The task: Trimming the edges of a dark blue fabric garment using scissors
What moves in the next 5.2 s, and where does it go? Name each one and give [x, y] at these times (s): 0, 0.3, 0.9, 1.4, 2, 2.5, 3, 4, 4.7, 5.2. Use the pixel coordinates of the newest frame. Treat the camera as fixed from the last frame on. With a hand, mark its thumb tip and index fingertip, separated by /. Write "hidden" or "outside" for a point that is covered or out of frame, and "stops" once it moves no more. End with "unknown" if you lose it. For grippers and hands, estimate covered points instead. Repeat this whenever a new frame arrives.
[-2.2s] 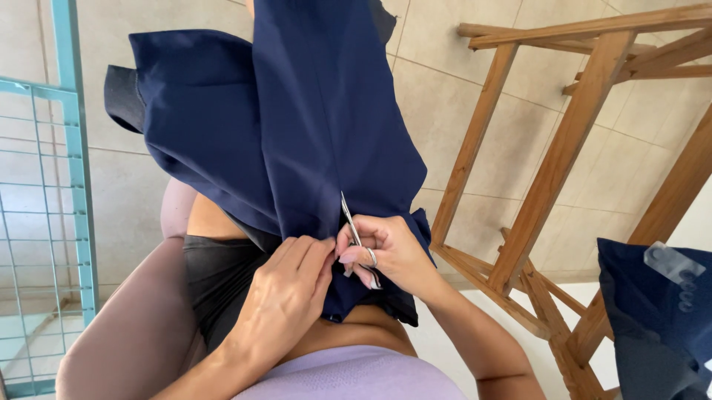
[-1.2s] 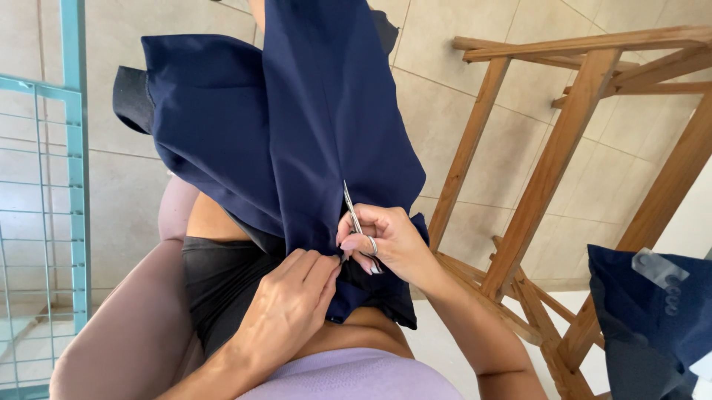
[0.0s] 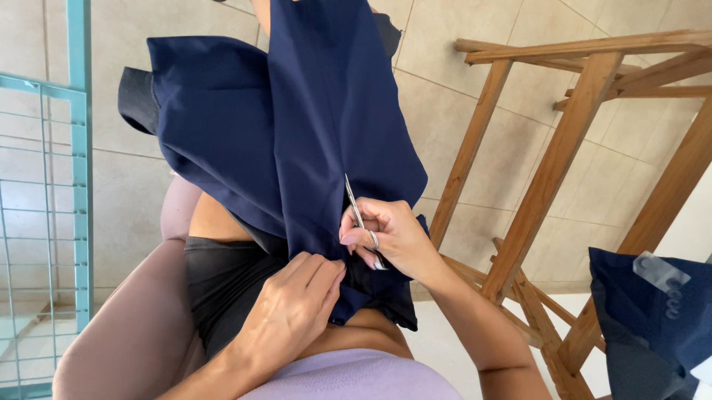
dark blue garment with grey lining: [311, 156] [312, 155] [312, 156] [311, 157] [312, 158] [311, 158] [311, 158] [314, 157] [315, 165] [330, 167]
small metal scissors: [359, 219] [358, 217] [358, 209] [359, 205] [357, 194] [355, 185] [356, 180] [425, 132] [423, 230] [466, 243]
left hand: [340, 272]/[334, 286] [341, 271]/[333, 285] [341, 275]/[333, 292] [342, 277]/[334, 293] [343, 278]/[337, 292] [337, 280]/[339, 285] [338, 281]/[338, 290] [358, 206]/[342, 178] [327, 210]/[328, 198] [352, 213]/[353, 211]
right hand: [338, 234]/[350, 237] [339, 237]/[347, 236] [337, 225]/[352, 230] [334, 219]/[364, 221] [335, 208]/[364, 211] [333, 198]/[362, 202] [332, 191]/[361, 200] [396, 132]/[420, 127] [402, 233]/[414, 229] [422, 284]/[439, 216]

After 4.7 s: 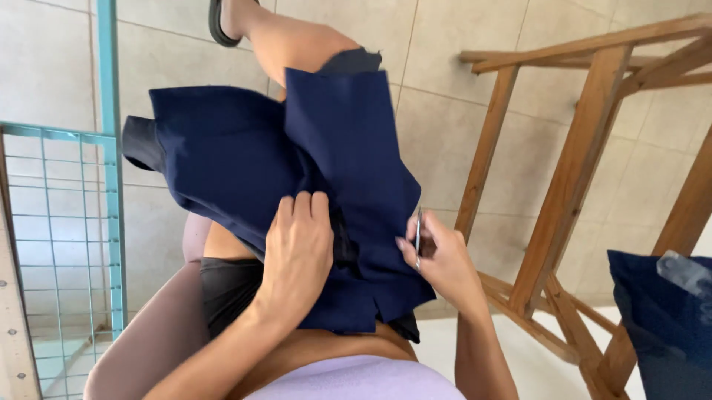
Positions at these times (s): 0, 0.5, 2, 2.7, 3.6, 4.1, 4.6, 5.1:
small metal scissors: [418, 237] [437, 244] [343, 239] [343, 231] [345, 219] [347, 213] [350, 207] [353, 206]
left hand: [319, 224]/[318, 212] [334, 224]/[335, 223] [320, 222]/[322, 213] [323, 225]/[322, 218] [324, 238]/[327, 227] [328, 242]/[329, 234] [330, 248]/[333, 244] [333, 259]/[343, 252]
right hand: [397, 242]/[409, 236] [396, 287]/[410, 220] [330, 258]/[327, 263] [330, 252]/[330, 257] [331, 243]/[342, 248] [335, 238]/[341, 242] [339, 234]/[350, 238] [343, 234]/[363, 236]

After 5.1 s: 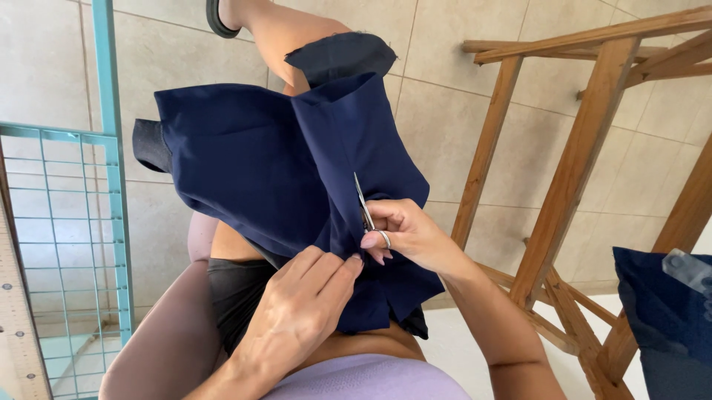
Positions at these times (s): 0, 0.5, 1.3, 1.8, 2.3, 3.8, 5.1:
dark blue garment with grey lining: [315, 189] [315, 191] [350, 201] [349, 210] [331, 202] [322, 199] [321, 199]
small metal scissors: [366, 212] [373, 219] [409, 298] [422, 323] [418, 321] [423, 315] [424, 312]
left hand: [349, 268]/[359, 262] [357, 273]/[361, 275] [371, 290]/[299, 262] [408, 348]/[395, 301] [395, 323]/[393, 251] [392, 321]/[385, 240] [396, 325]/[398, 243]
right hand: [357, 241]/[376, 243] [357, 249]/[368, 240] [381, 313]/[423, 300] [417, 391]/[415, 345] [405, 382]/[403, 342] [401, 372]/[419, 338] [404, 373]/[424, 336]

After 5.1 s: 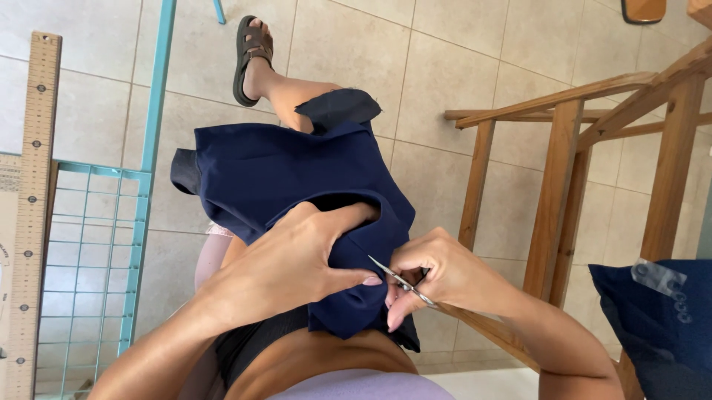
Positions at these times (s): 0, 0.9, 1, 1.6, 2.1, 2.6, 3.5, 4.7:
dark blue garment with grey lining: [317, 184] [319, 187] [318, 187] [317, 188] [321, 185] [329, 205] [334, 201] [354, 177]
small metal scissors: [400, 280] [399, 278] [399, 277] [395, 276] [404, 261] [389, 233] [445, 266] [465, 228]
left hand: [376, 283]/[376, 221] [377, 283]/[372, 242] [376, 278]/[368, 248] [381, 278]/[363, 256] [367, 261]/[354, 223] [276, 162]/[301, 106] [320, 289]/[347, 289] [378, 215]/[392, 211]
right hand: [386, 330]/[403, 303] [379, 328]/[399, 307] [377, 328]/[398, 306] [373, 321]/[394, 302] [375, 290]/[392, 280] [377, 240]/[389, 226] [427, 253]/[441, 259] [428, 210]/[435, 204]

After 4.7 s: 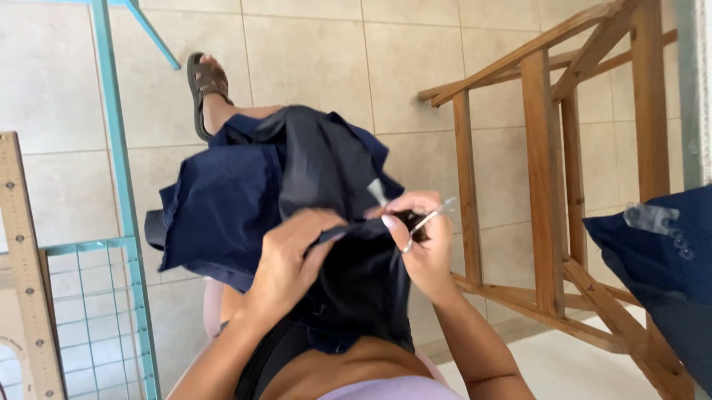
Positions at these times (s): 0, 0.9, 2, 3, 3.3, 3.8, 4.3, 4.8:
dark blue garment with grey lining: [300, 200] [290, 211] [273, 213] [274, 215] stops
small metal scissors: [424, 222] [421, 252] [379, 345] [368, 330] [368, 329] [367, 339] stops
left hand: [334, 231]/[346, 223] [351, 266]/[343, 263] [308, 294]/[333, 293] [310, 297]/[336, 296] [312, 300]/[336, 296] [313, 308]/[347, 303] [324, 307]/[337, 308] [327, 304]/[343, 308]
right hand: [383, 213]/[390, 205] [373, 245]/[386, 233] [404, 375]/[363, 339] [374, 380]/[335, 329] [371, 377]/[339, 333] [355, 381]/[346, 342] [350, 374]/[348, 341] [366, 395]/[348, 348]

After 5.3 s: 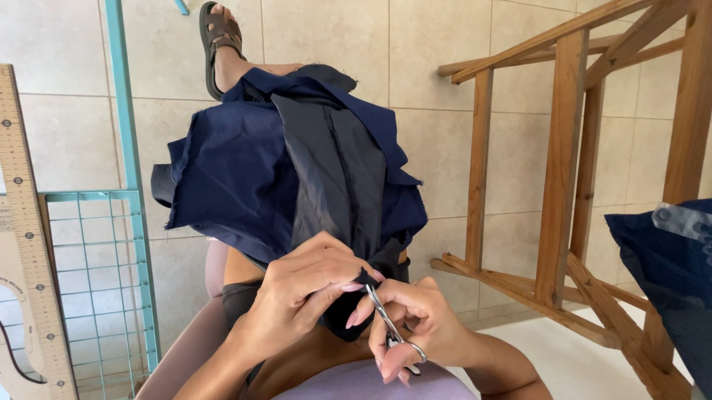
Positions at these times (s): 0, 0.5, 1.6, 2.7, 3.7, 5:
dark blue garment with grey lining: [301, 184] [301, 186] [303, 185] [305, 186] [306, 196] [312, 201]
small metal scissors: [387, 320] [386, 319] [390, 320] [388, 314] [423, 294] [445, 288]
left hand: [345, 282]/[365, 283] [345, 283]/[366, 284] [348, 285]/[366, 286] [349, 286]/[368, 285] [352, 294]/[346, 291] [369, 292]/[372, 297]
right hand: [378, 371]/[360, 325] [368, 363]/[362, 323] [381, 369]/[364, 326] [372, 355]/[373, 327] [374, 283]/[379, 280] [386, 296]/[401, 262]

